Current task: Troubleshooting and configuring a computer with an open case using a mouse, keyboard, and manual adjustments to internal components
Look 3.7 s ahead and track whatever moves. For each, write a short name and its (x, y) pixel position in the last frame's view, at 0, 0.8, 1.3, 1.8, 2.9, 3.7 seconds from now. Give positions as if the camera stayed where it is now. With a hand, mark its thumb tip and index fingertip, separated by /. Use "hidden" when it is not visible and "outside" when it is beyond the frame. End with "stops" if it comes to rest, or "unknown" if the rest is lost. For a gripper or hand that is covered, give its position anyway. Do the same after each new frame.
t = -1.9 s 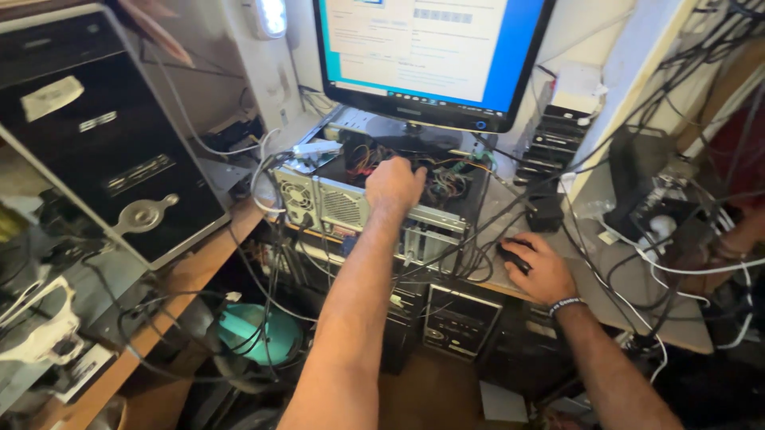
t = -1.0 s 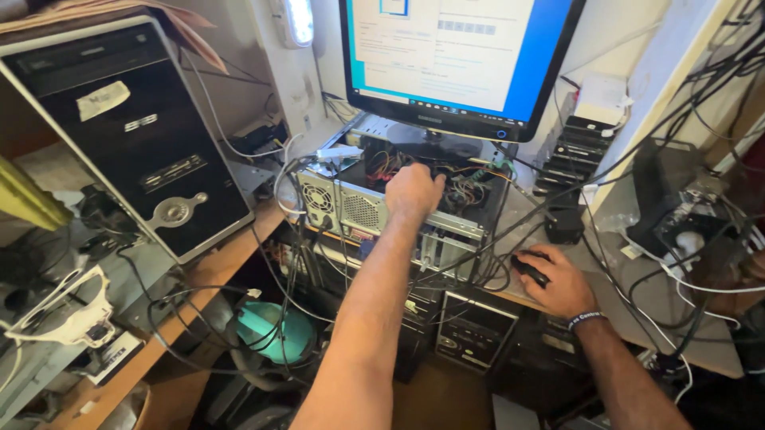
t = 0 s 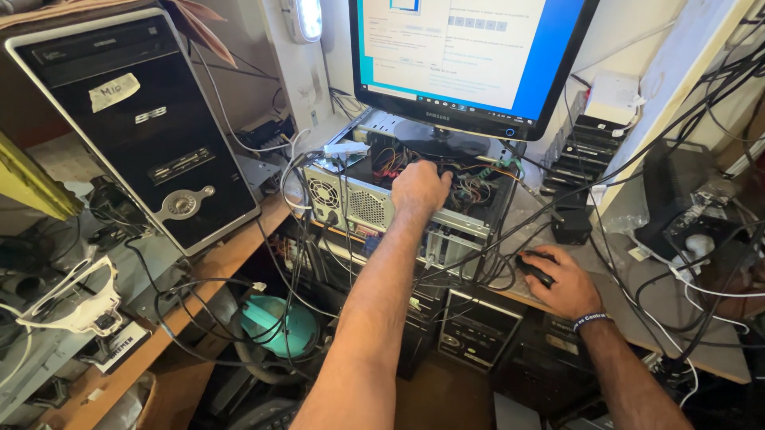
black and red computer mouse: (535, 269) (535, 277) (539, 264) (542, 253) hidden hidden
left hand: (449, 175)/(436, 181) (334, 348)/(328, 332) outside outside outside/(348, 395) outside/(346, 403)

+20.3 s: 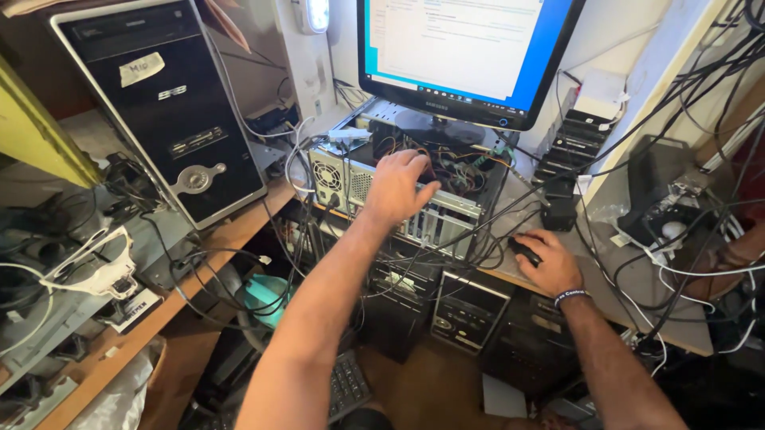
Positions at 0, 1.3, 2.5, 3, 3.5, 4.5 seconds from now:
left hand: (438, 186)/(428, 164) (442, 182)/(426, 182) stops

